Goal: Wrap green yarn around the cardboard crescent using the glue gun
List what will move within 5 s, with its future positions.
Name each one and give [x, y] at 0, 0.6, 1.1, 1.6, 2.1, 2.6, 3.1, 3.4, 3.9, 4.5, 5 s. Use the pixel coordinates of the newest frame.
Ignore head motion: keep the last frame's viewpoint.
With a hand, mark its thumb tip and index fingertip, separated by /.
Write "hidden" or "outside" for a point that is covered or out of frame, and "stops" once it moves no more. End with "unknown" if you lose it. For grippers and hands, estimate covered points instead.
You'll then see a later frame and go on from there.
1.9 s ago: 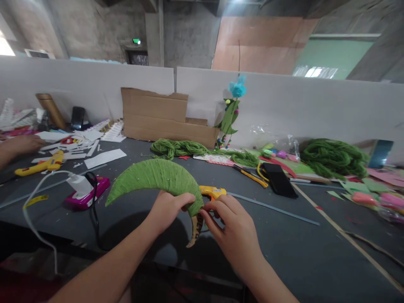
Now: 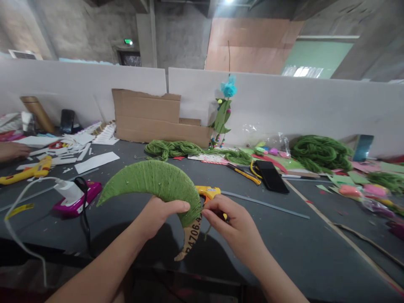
cardboard crescent wrapped in green yarn: [163, 180] [171, 181] [174, 182] [183, 186] [181, 183] [174, 176] [176, 178] [176, 176] [158, 159] [147, 156] [151, 159]
yellow hot glue gun: [210, 194] [210, 194] [210, 194] [210, 194] [210, 194] [210, 194] [210, 194] [210, 194] [213, 196] [210, 194] [222, 186]
left hand: [188, 204]/[190, 200] [191, 206]/[195, 195] [193, 205]/[185, 209] [195, 202]/[198, 195] [183, 206]/[197, 193] [194, 218]/[197, 199] [200, 216]/[202, 195] [198, 216]/[198, 199] [178, 192]/[174, 183] [173, 190]/[170, 180] [172, 191]/[170, 179]
right hand: [205, 210]/[206, 218] [203, 210]/[203, 216] [206, 205]/[207, 213] [202, 213]/[203, 221] [203, 218]/[203, 223] [206, 211]/[208, 218] [207, 207]/[208, 216] [204, 210]/[207, 216] [216, 195]/[223, 203] [214, 202]/[215, 194] [214, 195]/[211, 194]

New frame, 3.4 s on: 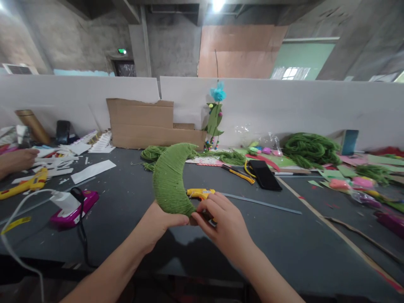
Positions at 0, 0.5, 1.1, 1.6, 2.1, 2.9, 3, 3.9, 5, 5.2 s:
cardboard crescent wrapped in green yarn: [169, 180] [151, 165] [140, 163] [144, 165] [149, 166] [149, 167] [149, 167] [152, 170] [168, 180] [168, 181]
yellow hot glue gun: [205, 194] [207, 198] [204, 195] [213, 187] [206, 200] [202, 201] [202, 201] [213, 190] [203, 195] [203, 195]
left hand: [191, 218]/[190, 202] [171, 196]/[168, 187] [166, 195]/[163, 185] [165, 195]/[164, 183] [166, 196]/[166, 189] [168, 195]/[167, 189] [168, 196]/[168, 189] [167, 201]/[166, 194] [178, 211]/[179, 202] [179, 212]/[181, 202]
right hand: [196, 211]/[199, 217] [210, 197]/[217, 204] [208, 203]/[209, 196] [206, 197]/[204, 196] [196, 206]/[196, 219] [192, 209]/[194, 216] [193, 209]/[194, 216] [206, 202]/[203, 201] [191, 214]/[191, 216] [194, 210]/[192, 210]

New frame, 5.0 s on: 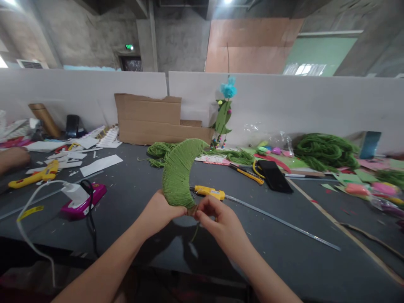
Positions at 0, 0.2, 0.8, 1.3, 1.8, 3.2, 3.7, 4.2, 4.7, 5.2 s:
cardboard crescent wrapped in green yarn: [176, 177] [177, 178] [177, 181] [178, 179] [159, 228] [176, 183] [160, 179] [148, 170] [133, 170] [140, 179]
yellow hot glue gun: [211, 193] [211, 193] [211, 193] [211, 193] [211, 193] [211, 193] [211, 193] [211, 193] [209, 195] [223, 178]
left hand: [186, 209]/[188, 199] [187, 210]/[190, 200] [189, 218]/[192, 197] [193, 232]/[194, 217] unknown
right hand: [200, 213]/[200, 215] [203, 209]/[201, 209] [205, 209]/[205, 213] [204, 221]/[206, 226] [202, 217]/[200, 221] [211, 199]/[216, 203] [199, 208]/[202, 206] [193, 205]/[197, 212] [212, 203]/[217, 204] [219, 191]/[220, 190]

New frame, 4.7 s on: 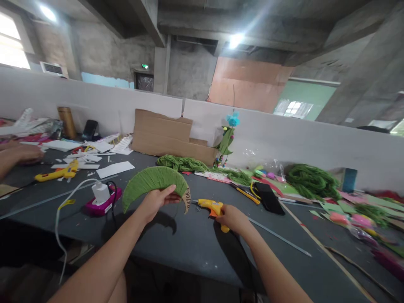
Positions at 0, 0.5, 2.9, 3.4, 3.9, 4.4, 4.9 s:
cardboard crescent wrapped in green yarn: [159, 178] [167, 186] [164, 191] [163, 191] [165, 191] [169, 187] [176, 188]
yellow hot glue gun: [214, 208] [231, 194] hidden hidden hidden [217, 212] [217, 203]
left hand: [177, 187]/[181, 191] [185, 200]/[188, 207] [186, 204]/[188, 220] [185, 204]/[187, 220] [185, 204]/[188, 218] [186, 196]/[187, 201] [196, 195]/[198, 200]
right hand: [216, 215]/[220, 217] [226, 204]/[225, 204] unknown

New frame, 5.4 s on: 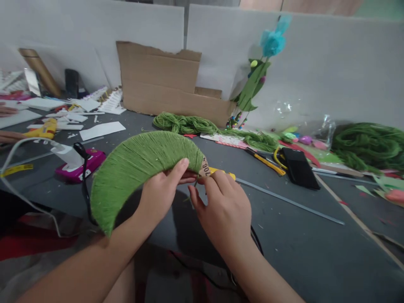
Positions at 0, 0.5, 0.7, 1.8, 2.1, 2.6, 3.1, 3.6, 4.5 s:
cardboard crescent wrapped in green yarn: [155, 153] [157, 155] [160, 155] [179, 154] [181, 156] [178, 154] [176, 153] [172, 154] [167, 152]
left hand: [188, 161]/[196, 165] [193, 168]/[196, 183] [197, 171]/[200, 184] [205, 190]/[212, 185] [205, 203]/[210, 186] [198, 206]/[209, 190] [199, 205]/[209, 192] [201, 210]/[211, 200] [201, 201]/[205, 196]
right hand: [196, 184]/[200, 188] [207, 186]/[207, 193] [214, 190]/[212, 196] [218, 192]/[223, 200] [214, 194]/[219, 202] [216, 192]/[218, 200] [207, 197]/[211, 203] [208, 202]/[210, 208] [210, 192]/[211, 198]

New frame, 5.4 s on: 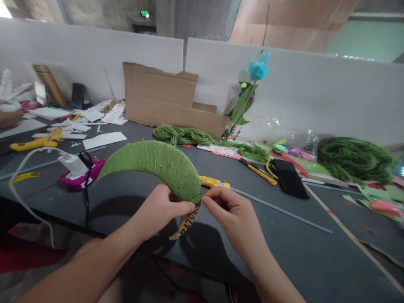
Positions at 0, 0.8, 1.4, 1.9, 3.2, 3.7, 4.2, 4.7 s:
cardboard crescent wrapped in green yarn: [164, 162] [168, 165] [163, 163] [163, 163] [160, 163] [153, 158] [146, 159] [145, 158]
yellow hot glue gun: [216, 183] [216, 183] [216, 183] [216, 183] [216, 183] [217, 188] [226, 184] [241, 211]
left hand: [196, 206]/[199, 201] [200, 208]/[201, 197] [197, 203]/[201, 192] [198, 202]/[202, 192] [197, 204]/[196, 206] [191, 193]/[192, 187] [181, 193]/[181, 187] [181, 191]/[180, 181]
right hand: [203, 198]/[204, 205] [206, 195]/[208, 202] [207, 193]/[203, 196] [200, 202]/[201, 199] [206, 199]/[204, 206] [215, 192]/[224, 197] [221, 191]/[219, 189] [220, 210]/[213, 212]

